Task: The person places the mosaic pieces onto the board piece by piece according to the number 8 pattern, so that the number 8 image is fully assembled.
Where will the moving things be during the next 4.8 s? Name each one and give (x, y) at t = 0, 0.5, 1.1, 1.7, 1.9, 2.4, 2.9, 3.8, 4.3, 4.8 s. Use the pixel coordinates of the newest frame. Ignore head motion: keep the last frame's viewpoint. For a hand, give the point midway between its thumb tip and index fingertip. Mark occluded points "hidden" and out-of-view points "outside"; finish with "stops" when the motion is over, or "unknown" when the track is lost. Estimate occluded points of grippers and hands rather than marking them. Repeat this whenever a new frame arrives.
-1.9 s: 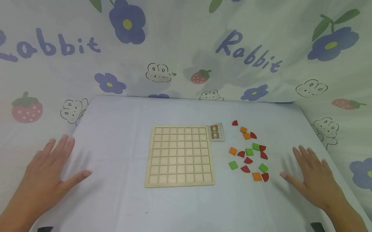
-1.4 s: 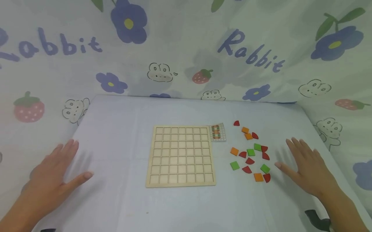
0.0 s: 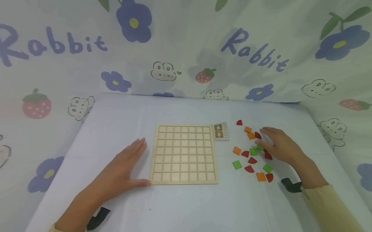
orange square tile: (251, 135) (251, 135) (251, 135) (249, 135) (243, 131) (227, 125) (196, 126) (184, 129) stops
left hand: (141, 164) (149, 171) (148, 171) unknown
right hand: (253, 138) (247, 137) (246, 135) (245, 135) (240, 130) (224, 124) (192, 125) (179, 127) (177, 130) (182, 131)

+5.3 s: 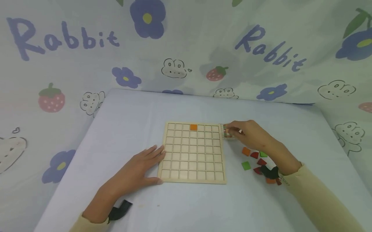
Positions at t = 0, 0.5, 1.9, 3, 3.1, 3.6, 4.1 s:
red quarter-circle tile: hidden hidden (268, 137) (208, 123) (205, 124) (200, 127) (200, 127)
right hand: (223, 131) (247, 139) (266, 139) (206, 123) (202, 124) (196, 126) (196, 127)

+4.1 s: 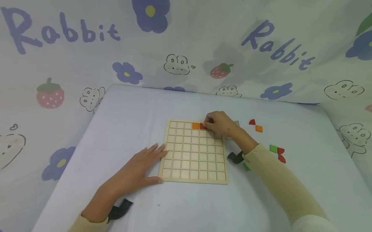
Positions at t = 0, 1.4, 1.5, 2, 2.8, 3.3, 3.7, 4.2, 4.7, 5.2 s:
green square tile: (267, 154) (267, 154) (267, 154) (267, 154) (270, 153) (269, 153) (265, 149) (246, 139) (222, 135) (208, 132)
right hand: (199, 126) (247, 136) (249, 141) (261, 152) (267, 157) (268, 155) (264, 150) (244, 140) (219, 134) (204, 130)

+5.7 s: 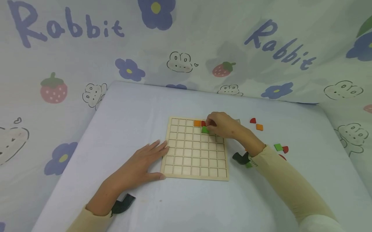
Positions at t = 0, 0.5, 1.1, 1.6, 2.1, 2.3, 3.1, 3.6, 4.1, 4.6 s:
right hand: (201, 128) (200, 129) (200, 130) (203, 131) (229, 131) (240, 135) (255, 149) (251, 155) (253, 155) (255, 153)

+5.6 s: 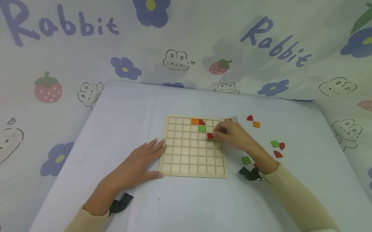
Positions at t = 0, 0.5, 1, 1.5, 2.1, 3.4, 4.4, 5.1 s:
red quarter-circle tile: (210, 137) (202, 135) stops
right hand: (209, 136) (200, 134) (200, 135) (200, 137) (201, 138) (244, 161) (247, 159) (254, 168)

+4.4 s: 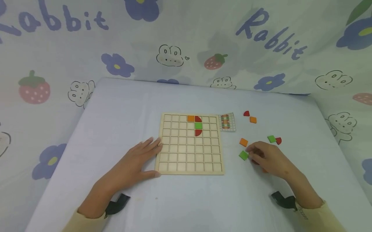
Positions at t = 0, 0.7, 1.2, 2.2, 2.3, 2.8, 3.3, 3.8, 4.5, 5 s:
orange square tile: hidden hidden (266, 170) (266, 170) (266, 170) (266, 170) (266, 169) (266, 169) (254, 157) (218, 137)
right hand: (243, 155) (251, 164) (251, 163) (250, 161) (249, 161) (250, 161) (257, 167) (260, 173) (249, 161) (213, 141)

